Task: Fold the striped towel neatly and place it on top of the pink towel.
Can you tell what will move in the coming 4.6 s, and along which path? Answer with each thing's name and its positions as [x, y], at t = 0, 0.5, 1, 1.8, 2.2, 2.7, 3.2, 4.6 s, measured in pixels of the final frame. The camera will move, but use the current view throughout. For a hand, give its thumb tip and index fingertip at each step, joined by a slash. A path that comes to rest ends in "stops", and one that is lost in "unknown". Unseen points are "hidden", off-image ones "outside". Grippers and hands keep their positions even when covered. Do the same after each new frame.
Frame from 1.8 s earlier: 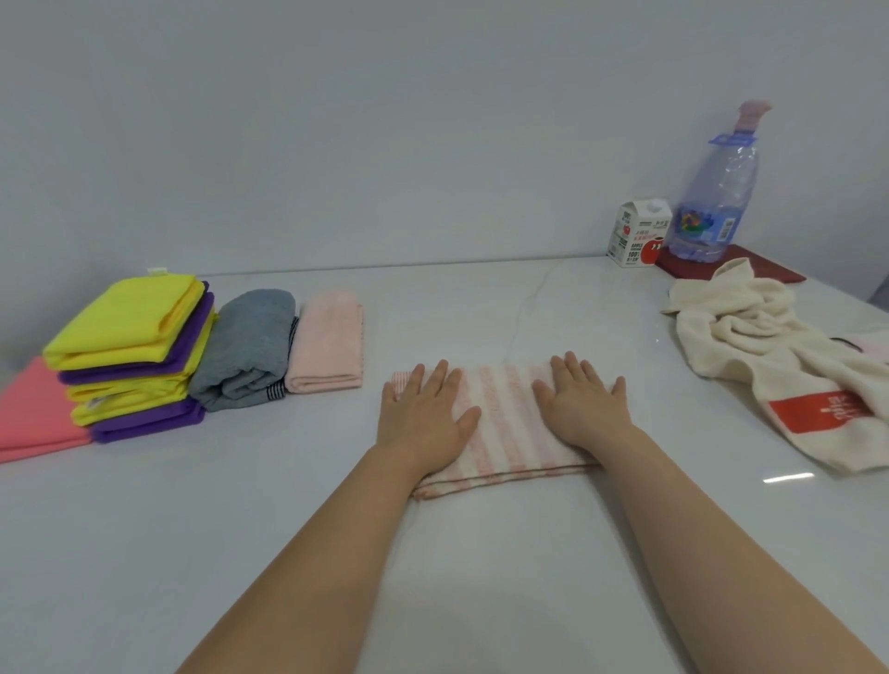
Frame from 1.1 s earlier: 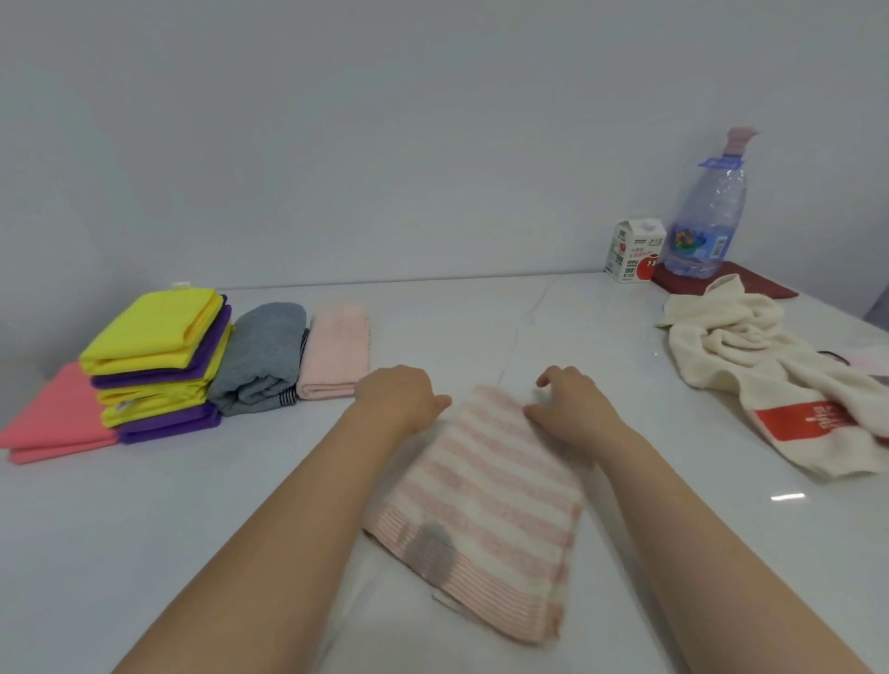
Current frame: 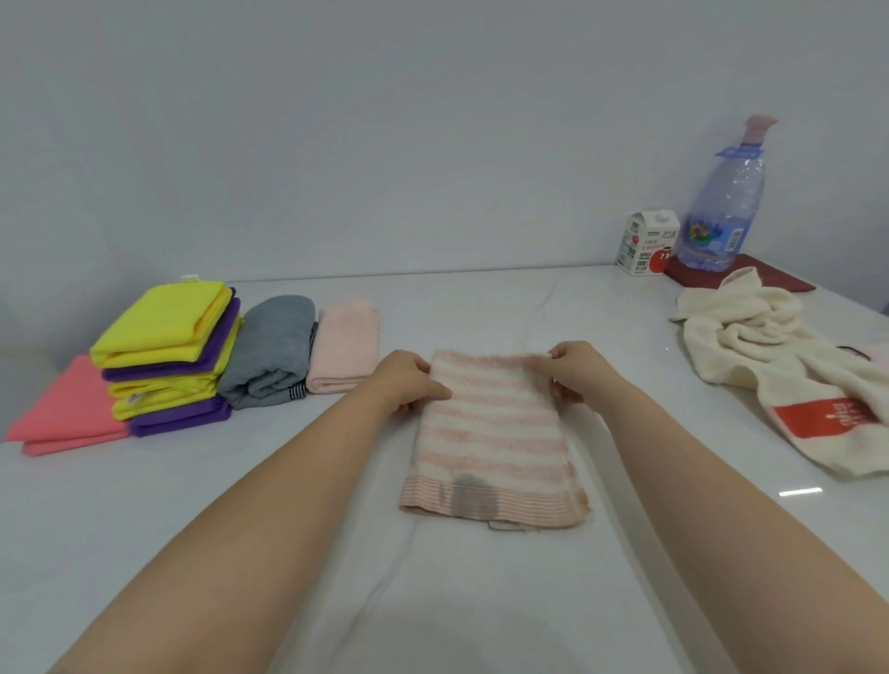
pink and white striped towel: [493, 435] [489, 435] [490, 399] [502, 417] [494, 414] [495, 419] [499, 411] [502, 422]
left hand: [454, 393]/[439, 381] [434, 396]/[428, 395] [421, 368]/[424, 359] [437, 404]/[441, 354] [439, 374]/[430, 357] [443, 391]/[438, 366] [446, 390]/[447, 364] [485, 407]/[499, 367]
right hand: [527, 362]/[548, 372] [541, 406]/[543, 404] [539, 378]/[543, 371] [554, 390]/[547, 367] [542, 392]/[541, 368] [553, 390]/[563, 418] [545, 396]/[544, 413] [556, 401]/[539, 397]

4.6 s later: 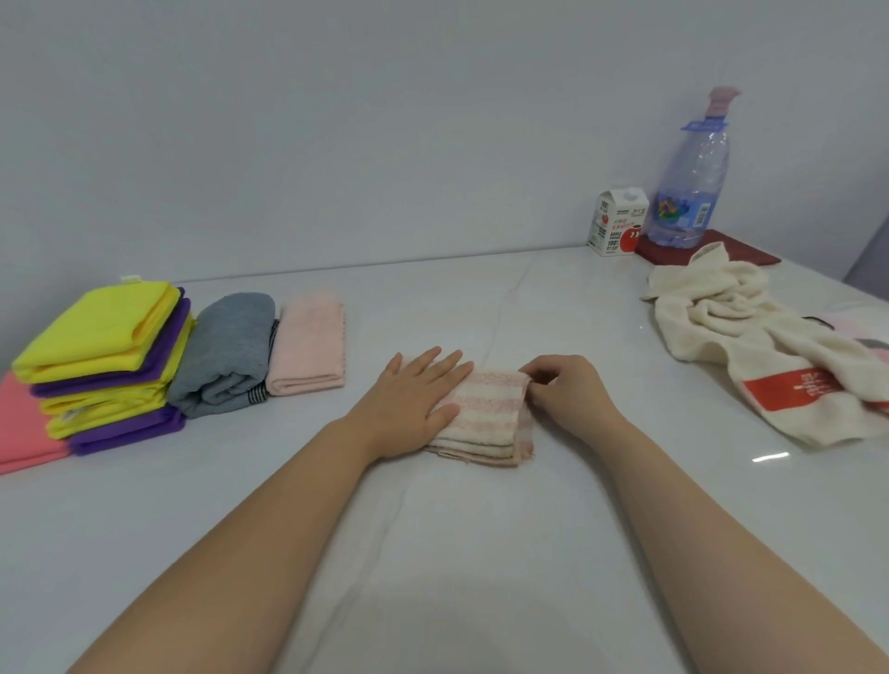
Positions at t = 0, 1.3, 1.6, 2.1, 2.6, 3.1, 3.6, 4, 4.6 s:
pink and white striped towel: [475, 414] [481, 426] [479, 430] [457, 423] [464, 422] [457, 447] [386, 433] [263, 367] [187, 284]
left hand: [456, 399]/[470, 357] [433, 413]/[441, 401] [419, 410]/[432, 406] [389, 396]/[413, 391] [440, 413]/[441, 371] [460, 403]/[435, 386] [384, 381]/[389, 376] [265, 333]/[264, 334] [18, 327]/[72, 343]
right hand: [529, 389]/[512, 386] [465, 381]/[449, 368] [465, 389]/[449, 378] [474, 386]/[468, 359] [493, 383]/[502, 353] [479, 397]/[488, 383] [463, 330]/[428, 368] [332, 363]/[324, 337] [263, 284]/[262, 266]

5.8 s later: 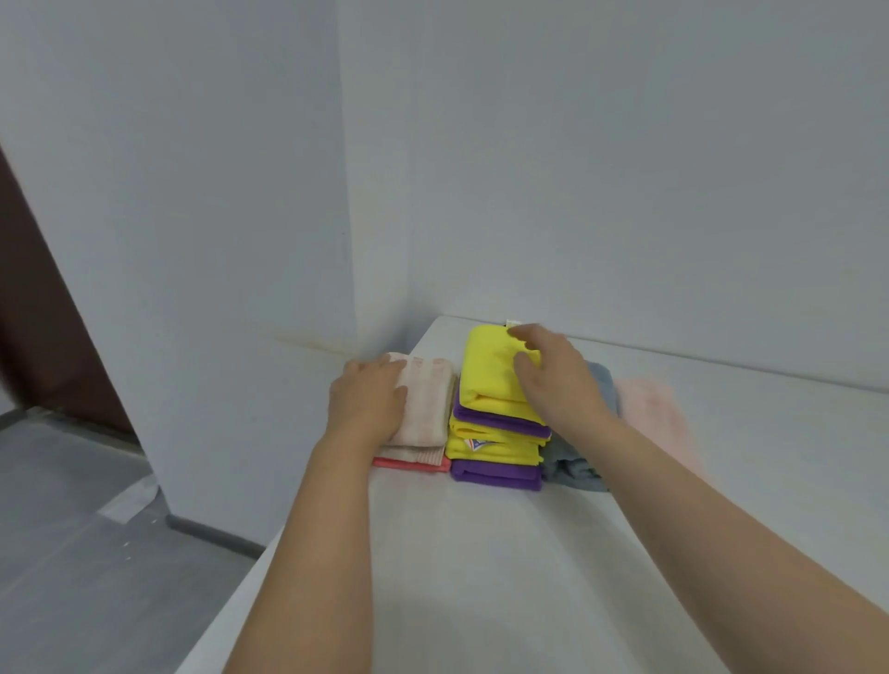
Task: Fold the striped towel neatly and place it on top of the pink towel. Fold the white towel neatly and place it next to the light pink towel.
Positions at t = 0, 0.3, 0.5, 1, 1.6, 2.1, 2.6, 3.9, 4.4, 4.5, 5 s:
left hand: [398, 382]/[398, 352] [434, 402]/[441, 380] [434, 404]/[443, 382] [530, 379]/[530, 355] outside/[875, 510] outside outside outside outside/[880, 551] outside/[883, 543] outside/[887, 556]
right hand: [521, 351]/[508, 331] [499, 389]/[493, 370] [495, 396]/[489, 374] [604, 379]/[594, 357] outside outside outside outside outside outside outside

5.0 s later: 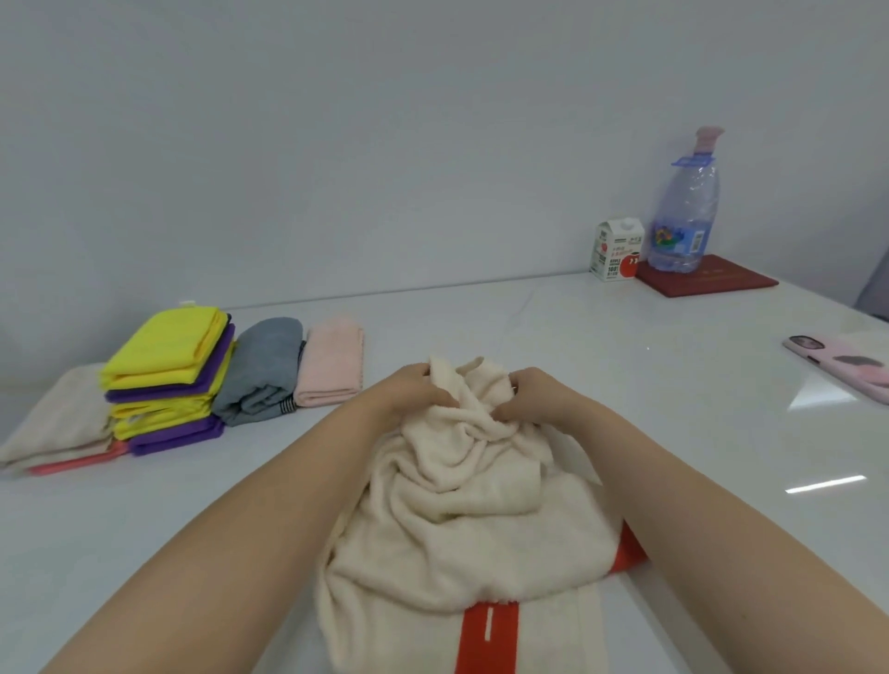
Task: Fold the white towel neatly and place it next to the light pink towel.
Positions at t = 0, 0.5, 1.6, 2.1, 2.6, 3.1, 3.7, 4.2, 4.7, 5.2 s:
white towel with red band: [472, 514] [472, 486] [472, 437] [482, 444] [496, 455] [489, 448] [485, 425] [485, 418] [486, 406] [488, 430]
left hand: [458, 403]/[449, 383] [409, 361]/[410, 311] [388, 311]/[392, 307] [453, 378]/[435, 355] [460, 374]/[453, 363] [458, 413]/[450, 384] [452, 345]/[433, 325] [443, 327]/[431, 313] [476, 420]/[464, 361] [365, 555]/[415, 451]
right hand: [497, 416]/[498, 409] [508, 355]/[511, 340] [527, 315]/[523, 325] [503, 375]/[517, 352] [531, 368]/[527, 358] [518, 403]/[532, 383] [493, 342]/[508, 321] [502, 323]/[516, 306] [507, 388]/[511, 371] [545, 420]/[548, 389]

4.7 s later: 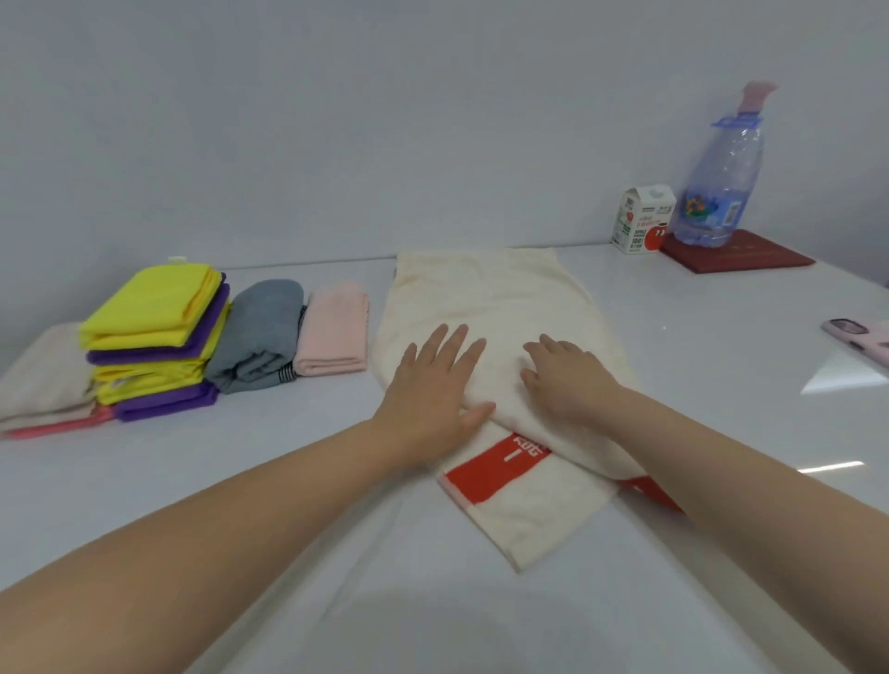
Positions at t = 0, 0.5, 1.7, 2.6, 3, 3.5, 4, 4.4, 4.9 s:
white towel with red band: [500, 382] [501, 406] [498, 395] [485, 360] [482, 352] [482, 347] [485, 345] [501, 394] [503, 404]
left hand: [492, 397]/[481, 332] [369, 538]/[424, 428] [466, 324]/[457, 292] [403, 283]/[398, 277] [402, 259]/[395, 248] [419, 253]/[411, 252] [399, 242]/[412, 251] [422, 302]/[422, 297] [426, 317]/[430, 316]
right hand: [525, 363]/[528, 345] [565, 400]/[568, 366] [513, 319]/[524, 303] [553, 274]/[555, 270] [555, 254]/[549, 258] [544, 239]/[548, 240] [567, 236]/[557, 238] [565, 305]/[572, 306] [550, 306]/[548, 308]

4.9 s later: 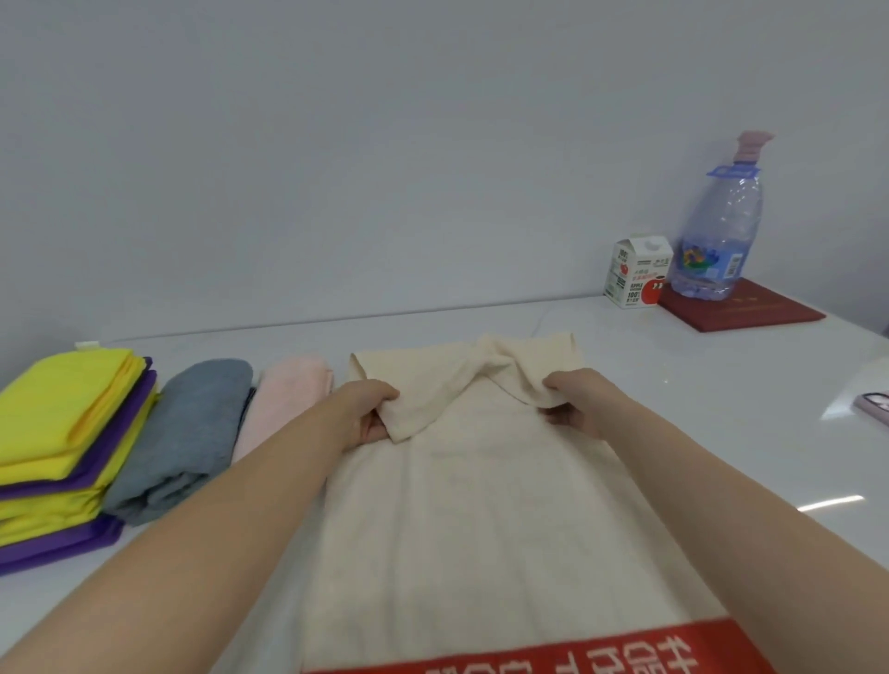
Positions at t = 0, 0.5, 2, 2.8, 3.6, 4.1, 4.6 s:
white towel with red band: [493, 507] [480, 444] [505, 482] [509, 496] [507, 510] [503, 505] [513, 506]
left hand: [399, 400]/[403, 398] [416, 341]/[417, 339] [350, 537]/[373, 536] [460, 644]/[454, 607] outside/[445, 653] [453, 662]/[442, 663] [479, 609]/[474, 529]
right hand: [544, 385]/[542, 388] [527, 338]/[524, 340] [699, 522]/[690, 509] [549, 641]/[546, 611] [584, 634]/[570, 644] [689, 571]/[664, 560] [584, 562]/[586, 538]

